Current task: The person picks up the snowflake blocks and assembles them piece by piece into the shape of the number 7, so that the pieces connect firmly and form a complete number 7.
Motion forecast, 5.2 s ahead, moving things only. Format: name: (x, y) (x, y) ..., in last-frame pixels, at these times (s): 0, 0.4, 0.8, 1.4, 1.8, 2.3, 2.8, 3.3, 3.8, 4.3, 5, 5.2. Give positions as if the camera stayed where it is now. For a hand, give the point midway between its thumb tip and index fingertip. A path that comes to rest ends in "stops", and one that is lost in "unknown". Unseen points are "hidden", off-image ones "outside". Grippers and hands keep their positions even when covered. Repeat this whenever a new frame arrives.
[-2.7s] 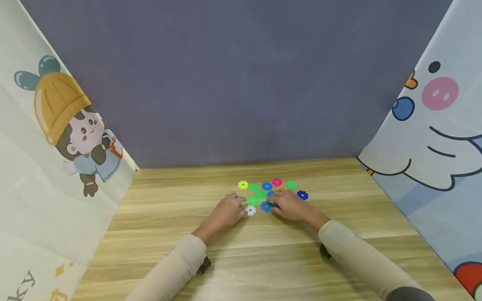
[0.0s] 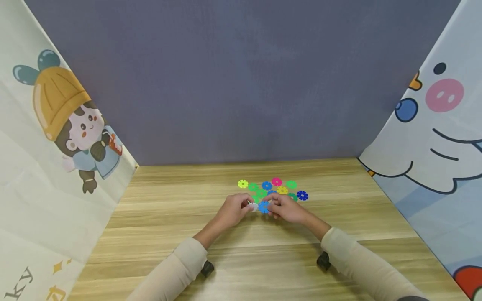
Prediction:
light blue snowflake block: (264, 207) (262, 209) (262, 209) (263, 208) (262, 208) (263, 211) (260, 207) (261, 204) (260, 205) (259, 206) (255, 213) (254, 213)
right hand: (267, 204) (265, 207) (264, 207) (265, 206) (265, 207) (265, 209) (263, 204) (272, 197) (280, 202) (281, 204) (282, 211) (279, 211)

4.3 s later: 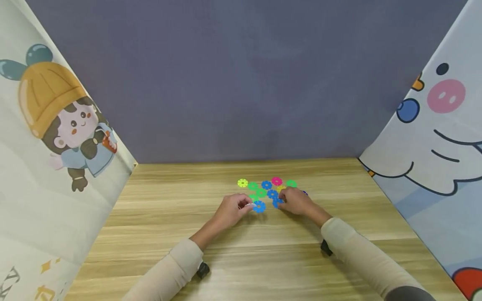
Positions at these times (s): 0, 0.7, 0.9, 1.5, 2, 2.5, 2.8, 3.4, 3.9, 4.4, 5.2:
blue snowflake block: (277, 203) (276, 211) (277, 210) (270, 208) (266, 211) (268, 212) (269, 210) (270, 210) (267, 211) (264, 213) (259, 215)
left hand: (255, 209) (250, 216) (250, 216) (251, 214) (252, 213) (255, 213) (256, 211) (258, 213) (264, 213) (268, 216) (262, 215)
right hand: (281, 204) (281, 212) (279, 212) (273, 209) (269, 213) (271, 215) (271, 213) (273, 213) (270, 216) (268, 218) (285, 208)

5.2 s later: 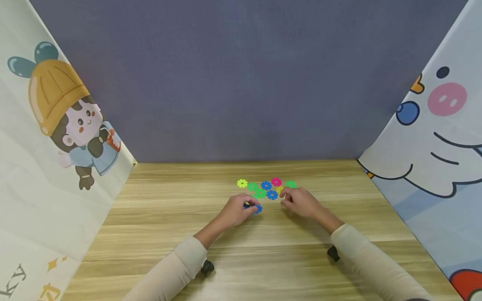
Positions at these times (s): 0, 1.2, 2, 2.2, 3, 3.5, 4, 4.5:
teal green snowflake block: hidden (291, 198) (292, 200) (288, 202) (273, 208) (269, 209) stops
right hand: (284, 201) (294, 199) (296, 200) (291, 200) (275, 209) (272, 210) (270, 205) (268, 207)

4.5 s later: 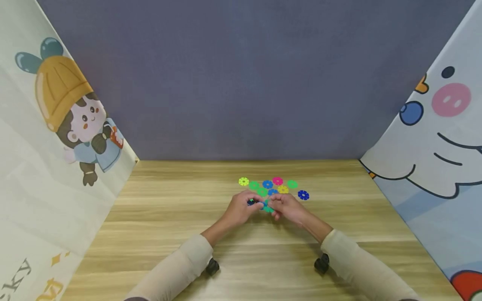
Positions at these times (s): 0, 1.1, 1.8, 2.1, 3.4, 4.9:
dark navy snowflake block: (304, 195) hidden (303, 194) (303, 194) (293, 196) (278, 206)
right hand: (270, 206) (291, 200) (306, 195) (307, 195) (297, 199) (281, 211)

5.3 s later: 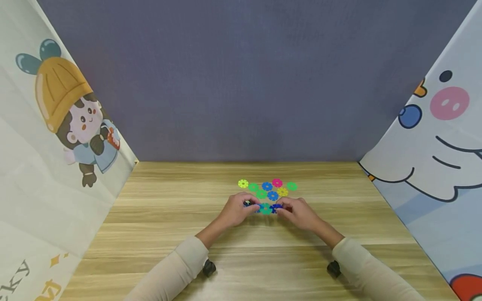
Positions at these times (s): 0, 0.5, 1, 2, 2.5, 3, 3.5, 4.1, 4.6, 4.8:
teal green snowflake block: (266, 209) (266, 208) (265, 209) (259, 214) (254, 216) (243, 214) stops
dark navy snowflake block: (276, 208) (274, 206) (273, 207) (267, 210) (262, 212) (250, 211) stops
left hand: (263, 208) (263, 206) (262, 210) (267, 212) (263, 212) (251, 211) stops
right hand: (279, 213) (276, 212) (277, 213) (270, 216) (269, 217) (276, 206) (286, 192) stops

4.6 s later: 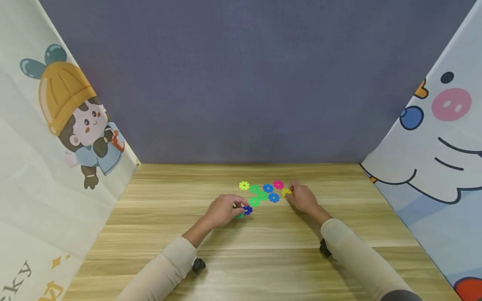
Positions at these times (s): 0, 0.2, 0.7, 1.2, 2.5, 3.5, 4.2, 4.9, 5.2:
golden yellow snowflake block: (286, 192) (285, 195) (274, 203) (264, 209) (260, 212) stops
right hand: (291, 195) (289, 194) (277, 202) (267, 209) (262, 212) (274, 202) (278, 198) stops

